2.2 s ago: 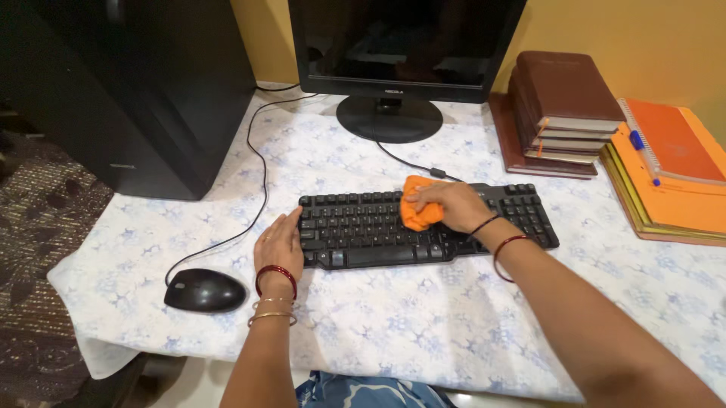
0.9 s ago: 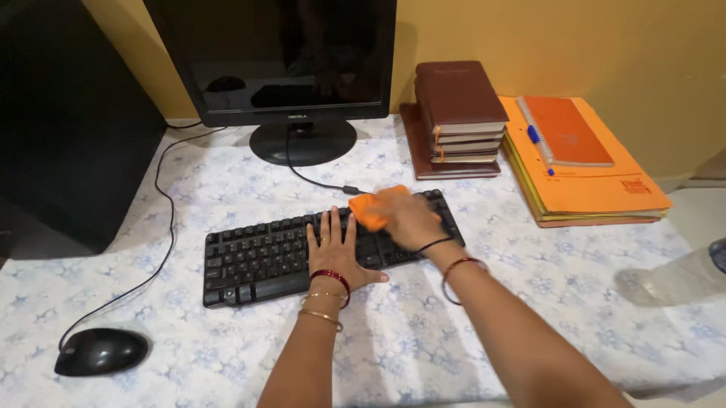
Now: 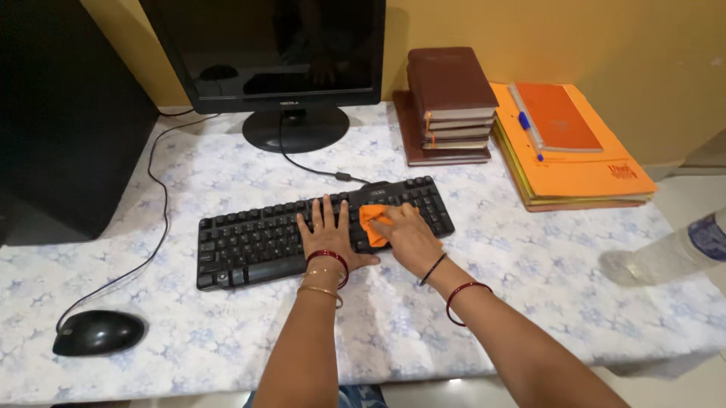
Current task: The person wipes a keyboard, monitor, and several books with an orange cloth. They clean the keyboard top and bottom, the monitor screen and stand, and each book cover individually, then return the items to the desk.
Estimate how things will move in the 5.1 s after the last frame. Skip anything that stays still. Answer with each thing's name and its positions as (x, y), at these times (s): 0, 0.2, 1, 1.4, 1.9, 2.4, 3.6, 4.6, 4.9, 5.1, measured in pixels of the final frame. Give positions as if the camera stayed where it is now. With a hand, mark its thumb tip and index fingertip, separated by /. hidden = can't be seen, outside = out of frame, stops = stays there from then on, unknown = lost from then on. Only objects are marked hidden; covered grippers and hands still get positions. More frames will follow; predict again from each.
orange cloth: (374, 223) (385, 233) (402, 195) (403, 200) (429, 202) (399, 181) (441, 214) (390, 189) (415, 212) (449, 230)
left hand: (378, 265)/(342, 200) (379, 263)/(343, 200) (426, 244)/(392, 196) (405, 228)/(389, 200) (433, 245)/(389, 196) (436, 246)/(390, 194) (435, 244)/(390, 194) (276, 290)/(203, 255) (273, 289)/(194, 259) (271, 290)/(190, 266)
right hand: (391, 240)/(372, 224) (398, 255)/(382, 236) (416, 200)/(410, 179) (417, 216)/(406, 196) (439, 215)/(427, 200) (407, 190)/(399, 178) (450, 220)/(444, 199) (400, 207)/(398, 194) (415, 196)/(412, 183) (447, 224)/(460, 198)

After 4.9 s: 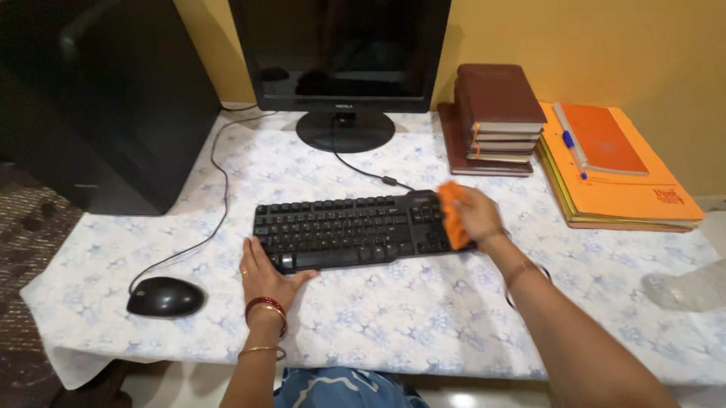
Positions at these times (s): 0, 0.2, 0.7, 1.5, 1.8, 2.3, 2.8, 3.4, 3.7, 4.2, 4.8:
orange cloth: (453, 214) (484, 235) (488, 245) (500, 245) (498, 243) (477, 230) (471, 214) (329, 231) (295, 252) (133, 303) (218, 263)
black keyboard: (363, 230) (365, 229) (367, 229) (365, 244) (367, 236) (404, 219) (368, 213) (267, 246) (268, 260) (258, 254) (280, 251)
left hand: (314, 273)/(248, 238) (313, 274)/(244, 244) (293, 275)/(247, 251) (260, 301)/(239, 267) (272, 275)/(253, 246) (318, 251)/(290, 232) (294, 179)/(261, 186) (177, 245)/(177, 265) (163, 294)/(180, 297) (113, 311)/(168, 277) (184, 296)/(182, 297)
right hand: (454, 199)/(452, 187) (483, 229)/(497, 205) (481, 249)/(493, 224) (500, 244)/(496, 228) (498, 242)/(498, 228) (475, 232)/(485, 210) (472, 216)/(487, 179) (328, 232)/(337, 192) (293, 255)/(297, 216) (149, 331)/(136, 303) (226, 269)/(216, 251)

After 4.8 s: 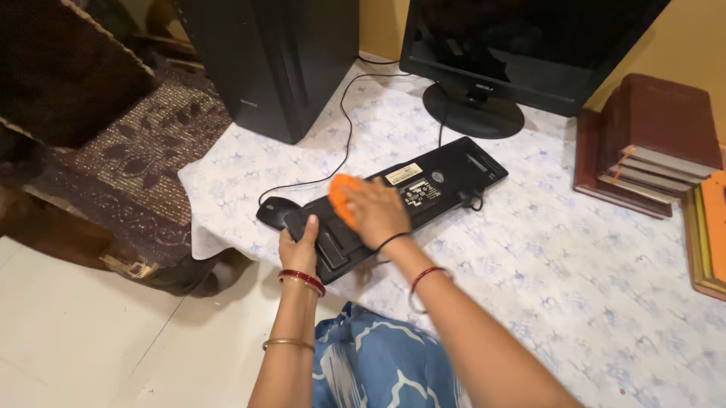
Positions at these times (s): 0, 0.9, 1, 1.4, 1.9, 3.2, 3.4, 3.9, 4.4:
orange cloth: (345, 197) (462, 148) (466, 150) (482, 168) (383, 202) (507, 256) (505, 256) (498, 268) (552, 278)
black keyboard: (397, 205) (381, 200) (382, 201) (390, 207) (403, 209) (453, 209) (461, 209) (459, 200) (454, 196)
left hand: (311, 216)/(305, 216) (306, 200)/(306, 201) (307, 200)/(304, 201) (312, 202)/(303, 202) (321, 206)/(304, 209) (349, 219)/(326, 200) (360, 216)/(356, 205) (388, 201)/(372, 182) (386, 206)/(360, 188)
right hand: (351, 205)/(344, 186) (468, 155)/(466, 140) (471, 155)/(471, 141) (488, 172)/(488, 159) (396, 206)/(388, 190) (524, 229)/(517, 238) (523, 236)/(515, 241) (510, 236)/(487, 244) (566, 248)/(588, 251)

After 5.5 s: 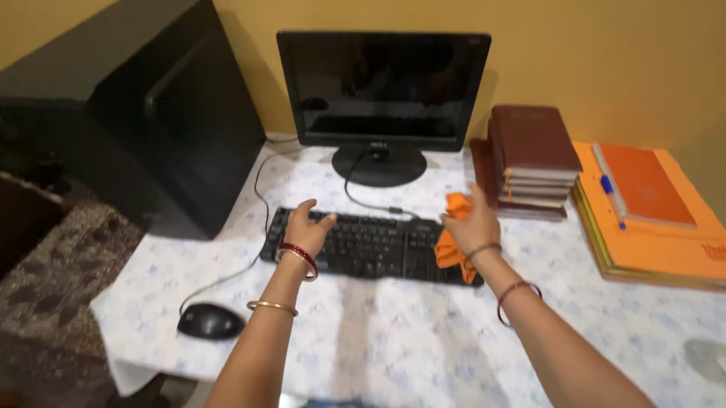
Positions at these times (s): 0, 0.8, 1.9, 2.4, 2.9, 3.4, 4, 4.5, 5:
orange cloth: (454, 236) (390, 62) (404, 59) (448, 65) (467, 119) (481, 136) (389, 99) (270, 44) (352, 47)
black monitor: (382, 91) (380, 84) (381, 82) (389, 88) (391, 97) (400, 115) (394, 114) (402, 116) (394, 109)
left hand: (333, 218)/(313, 204) (331, 144)/(311, 121) (318, 102)/(273, 56) (322, 109)/(287, 85) (321, 122)/(308, 97) (320, 136)/(305, 111) (317, 84)/(282, 51) (302, 79)/(293, 76) (302, 86)/(284, 61)
right hand: (442, 216)/(470, 183) (409, 73)/(402, 19) (404, 65)/(405, 23) (447, 41)/(478, 8) (474, 86)/(484, 84) (489, 103)/(495, 105) (394, 70)/(417, 59) (280, 56)/(275, 30) (358, 53)/(361, 37)

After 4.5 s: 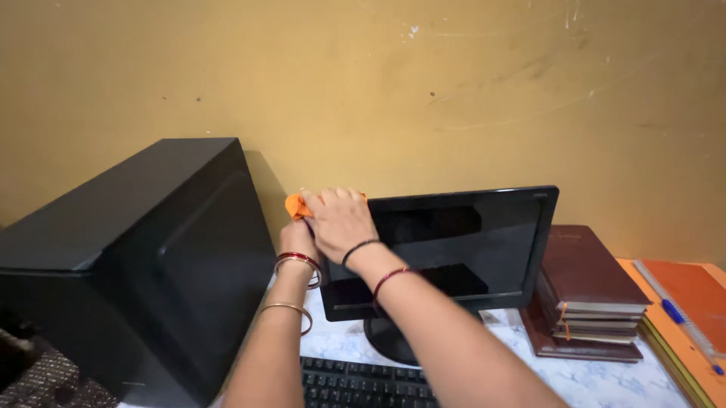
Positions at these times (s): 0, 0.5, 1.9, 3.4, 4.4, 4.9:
orange cloth: (298, 206) (384, 202) (537, 198) (313, 225) (332, 312) (322, 218)
black monitor: (431, 253) (424, 251) (412, 255) (434, 253) (437, 242) (431, 240)
left hand: (322, 221)/(313, 217) (325, 233)/(306, 209) (323, 235)/(300, 213) (281, 254)/(311, 254) (252, 277)/(284, 275) (285, 223)/(323, 213)
right hand: (308, 218)/(303, 192) (391, 209)/(393, 192) (554, 186)/(557, 179) (313, 243)/(297, 225) (306, 342)/(303, 337) (328, 226)/(323, 211)

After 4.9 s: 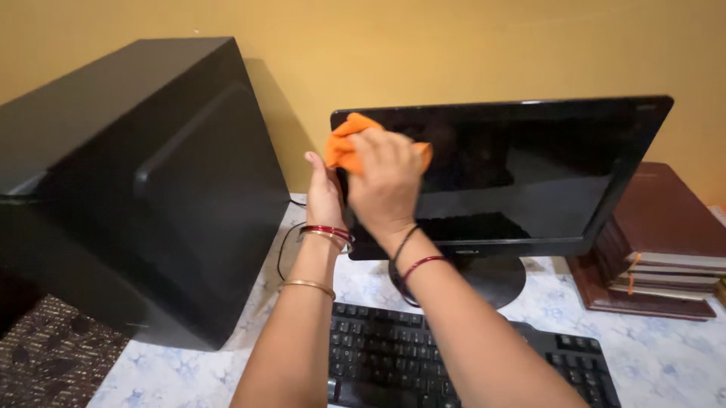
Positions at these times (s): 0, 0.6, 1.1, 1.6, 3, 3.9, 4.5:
orange cloth: (354, 145) (554, 155) (512, 226) (374, 255) (572, 296) outside (526, 277)
left hand: (305, 152)/(349, 142) (329, 161)/(332, 156) (340, 187)/(338, 190) (342, 213)/(369, 220) (371, 252)/(348, 261) outside/(496, 388) (412, 305)/(373, 272)
right hand: (360, 156)/(355, 135) (549, 166)/(579, 134) (508, 230)/(536, 214) (365, 282)/(356, 265) (589, 285)/(588, 258) outside/(565, 392) (523, 287)/(536, 267)

